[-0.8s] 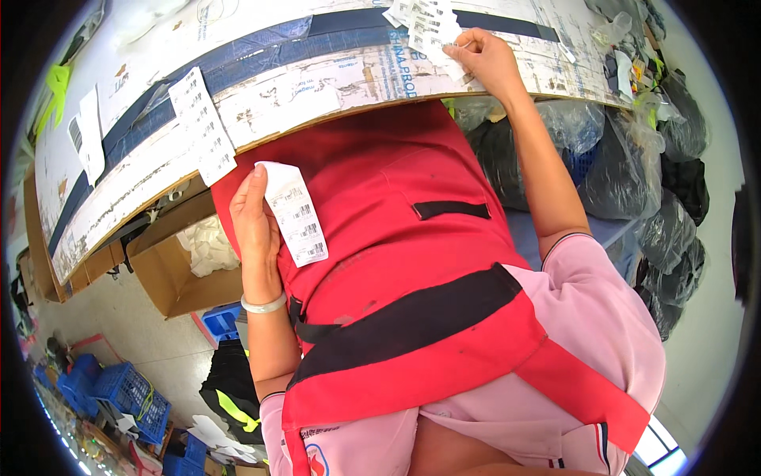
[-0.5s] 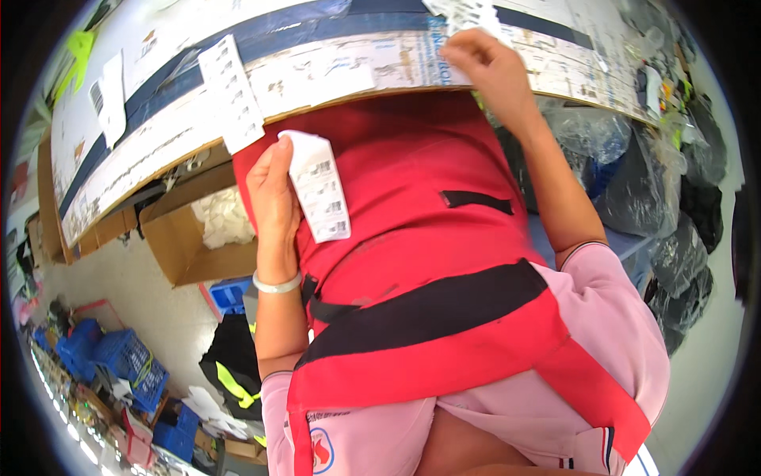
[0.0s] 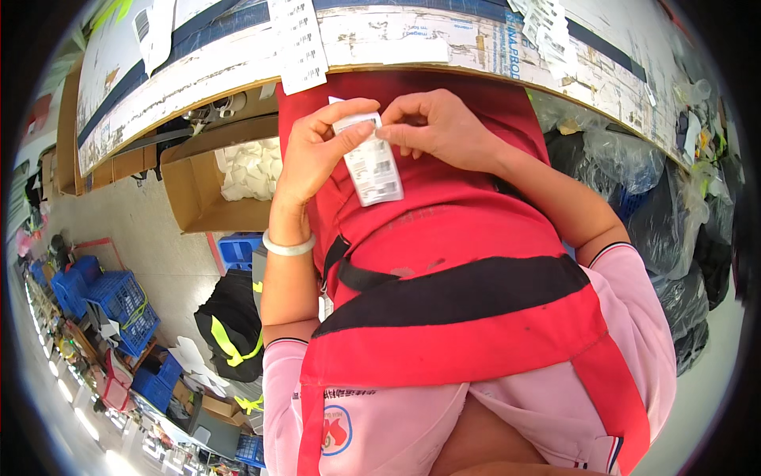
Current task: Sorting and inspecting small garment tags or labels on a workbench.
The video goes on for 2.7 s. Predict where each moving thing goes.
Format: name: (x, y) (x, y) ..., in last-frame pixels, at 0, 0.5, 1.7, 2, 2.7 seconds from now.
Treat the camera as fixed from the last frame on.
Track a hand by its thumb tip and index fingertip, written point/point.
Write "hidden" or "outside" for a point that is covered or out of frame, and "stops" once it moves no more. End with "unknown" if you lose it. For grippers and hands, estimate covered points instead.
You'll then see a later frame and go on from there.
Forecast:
white barcode label strip: (371, 157) (388, 145) (363, 155) stops
small barcode sticker: (366, 136) (371, 110) (407, 26) (414, 29) (414, 30)
left hand: (364, 124)/(369, 105) (377, 119)/(386, 114) (361, 109)/(373, 110) stops
right hand: (385, 138)/(387, 143) (397, 102)/(394, 99) (425, 68)/(416, 21) (434, 69)/(431, 27) (446, 67)/(435, 23)

